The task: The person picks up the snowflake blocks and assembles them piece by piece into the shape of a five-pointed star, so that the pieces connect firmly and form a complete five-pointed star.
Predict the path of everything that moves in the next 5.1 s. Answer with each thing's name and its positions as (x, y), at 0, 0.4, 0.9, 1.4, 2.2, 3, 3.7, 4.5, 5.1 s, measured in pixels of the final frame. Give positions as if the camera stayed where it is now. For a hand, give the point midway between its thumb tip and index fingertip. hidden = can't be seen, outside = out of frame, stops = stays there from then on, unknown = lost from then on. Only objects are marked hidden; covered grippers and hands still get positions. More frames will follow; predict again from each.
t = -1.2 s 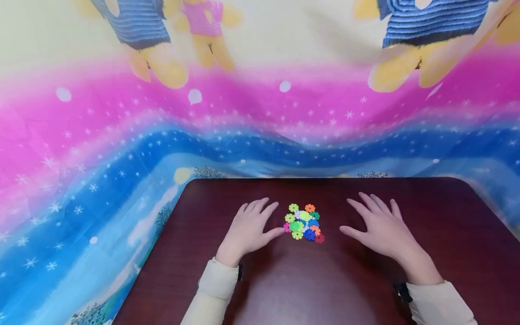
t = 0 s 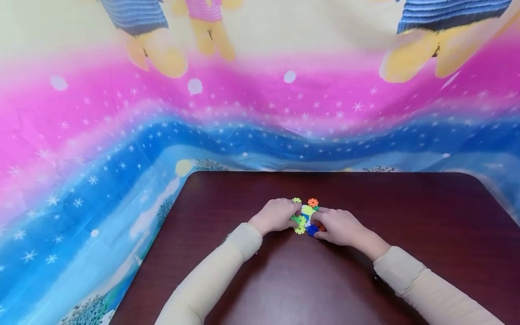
dark blue snowflake block: (313, 230) (316, 223) (315, 216) (315, 216) (310, 213) (308, 211) (311, 209) (315, 210) (303, 208)
orange snowflake block: (319, 226) (319, 226) (319, 226) (319, 226) (319, 226) (319, 223) (320, 216) (317, 215) (306, 215)
left hand: (301, 223) (303, 217) (307, 215) (312, 218) (305, 212) (303, 210) (306, 210) (310, 212) (298, 210)
right hand: (317, 232) (320, 226) (321, 222) (320, 224) (323, 219) (324, 225) (323, 219) (320, 220) (318, 223)

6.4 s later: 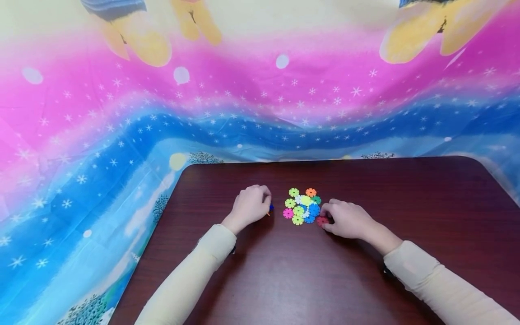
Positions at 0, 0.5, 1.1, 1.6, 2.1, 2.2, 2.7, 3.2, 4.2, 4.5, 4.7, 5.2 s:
red snowflake block: (322, 221) (323, 220) (321, 215) (323, 205) (317, 206) (317, 207) (313, 210) (309, 206) (306, 205) (308, 204) (311, 203) (313, 202)
yellow-green snowflake block: (298, 211) (299, 211) (300, 207) (300, 204) (306, 209) (307, 210) (309, 212) (301, 210) (299, 208) (300, 207) (304, 209) (307, 207)
left hand: (273, 198) (303, 214) (297, 207) (302, 203) (308, 208) (309, 209) (313, 212) (302, 208) (300, 206) (303, 205) (305, 205) (309, 205)
right hand: (325, 224) (325, 223) (324, 217) (325, 210) (320, 211) stops

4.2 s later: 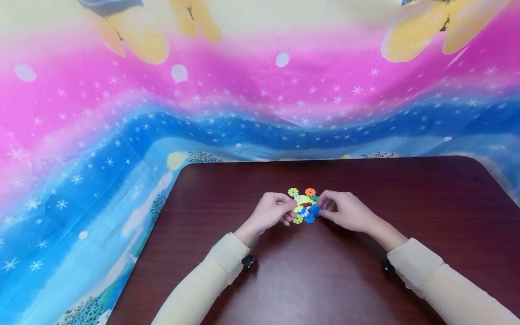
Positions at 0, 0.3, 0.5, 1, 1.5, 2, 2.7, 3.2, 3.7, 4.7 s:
red snowflake block: (306, 205) (308, 204) (311, 203) (313, 202) (315, 203) (302, 207) (277, 220) (270, 218) hidden hidden
yellow-green snowflake block: (299, 209) (300, 207) (304, 209) (307, 207) (308, 208) (296, 211) (271, 220) (261, 221) (261, 221) hidden
blue snowflake block: (315, 209) (317, 208) (316, 208) (314, 208) (313, 208) (304, 213) (276, 226) (267, 224) stops
left hand: (300, 206) (303, 206) (305, 205) (309, 205) (311, 205) (298, 211) (272, 220) (258, 215) (280, 200) (295, 198)

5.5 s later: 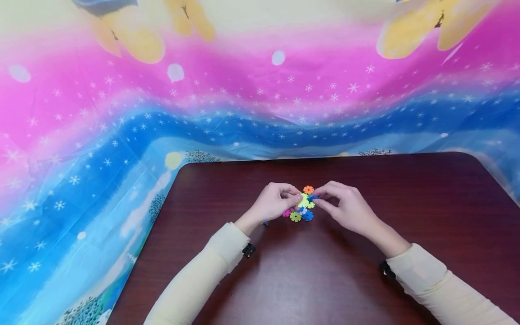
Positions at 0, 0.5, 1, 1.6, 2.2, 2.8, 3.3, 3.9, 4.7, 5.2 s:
blue snowflake block: (311, 198) (310, 202) (306, 199) (296, 192) (295, 193) (296, 192) (300, 192) (303, 192) (277, 221) (268, 233)
yellow-green snowflake block: (303, 200) (304, 205) (298, 204) (288, 198) (288, 198) (289, 198) (293, 199) (296, 199) (271, 224) (260, 234)
blue snowflake block: (298, 207) (298, 207) (298, 207) (298, 207) (299, 206) (303, 201) (302, 198) (303, 199) (277, 229) (266, 240)
left hand: (306, 199) (308, 203) (300, 200) (290, 193) (290, 195) (290, 194) (295, 196) (299, 197) (274, 222) (261, 233)
right hand: (316, 201) (315, 207) (310, 203) (301, 211) (301, 209) (307, 202) (308, 202) (308, 204) (317, 199) (313, 202)

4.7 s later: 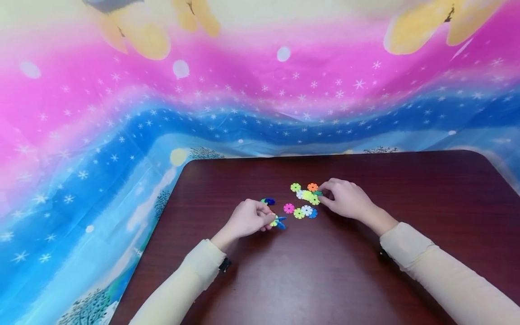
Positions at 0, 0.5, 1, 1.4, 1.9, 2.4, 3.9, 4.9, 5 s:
blue snowflake block: (281, 218) (271, 230) (263, 225) stops
yellow-green snowflake block: (275, 221) (264, 231) (255, 227) stops
blue snowflake block: (281, 226) (270, 236) (259, 232) stops
pink snowflake block: (289, 209) (289, 209) (289, 209) (289, 209) (290, 207) (296, 194) (303, 202) (294, 197) (293, 197)
yellow-green snowflake block: (314, 200) (314, 200) (316, 199) (316, 198) (320, 200) (319, 196) (311, 196) (300, 191) (299, 191)
left hand: (278, 220) (265, 230) (256, 219) (282, 205) (294, 209) (301, 195) (307, 197) (297, 192) (297, 193)
right hand: (321, 197) (317, 200) (319, 202) (320, 199) (324, 201) (323, 198) (315, 200) (311, 214) (311, 211)

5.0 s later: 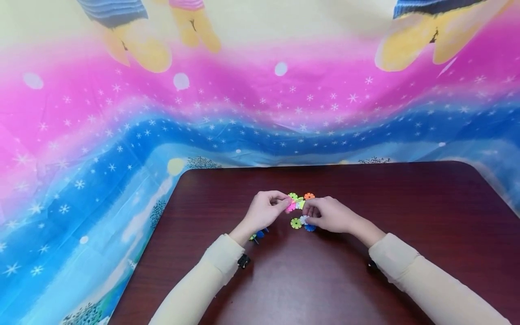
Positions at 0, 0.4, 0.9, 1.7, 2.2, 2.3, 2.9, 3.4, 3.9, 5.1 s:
pink snowflake block: (291, 206) (294, 205) (296, 206) (294, 207) (263, 202) (263, 203) (262, 204) (262, 204) (262, 204) hidden
yellow-green snowflake block: (297, 200) (299, 197) (302, 197) (301, 197) (270, 195) (269, 197) (267, 198) (267, 198) (267, 198) hidden
white snowflake block: (305, 219) (305, 206) (305, 205) (304, 206) (271, 202) (270, 203) (269, 204) hidden hidden hidden
blue snowflake block: (310, 227) (310, 227) (310, 227) (310, 227) (310, 227) (310, 227) (310, 225) (311, 225) (316, 222) (308, 204)
yellow-green snowflake block: (296, 223) (296, 223) (296, 223) (296, 223) (296, 223) (296, 223) (296, 223) (296, 223) (297, 225) (300, 206)
left hand: (295, 201) (297, 201) (299, 201) (297, 201) (268, 197) (267, 199) (262, 194) (295, 212) (303, 228) (302, 204)
right hand: (308, 220) (312, 208) (310, 207) (307, 209) (314, 218) (314, 220) (312, 229) (314, 226) (319, 223) (311, 209)

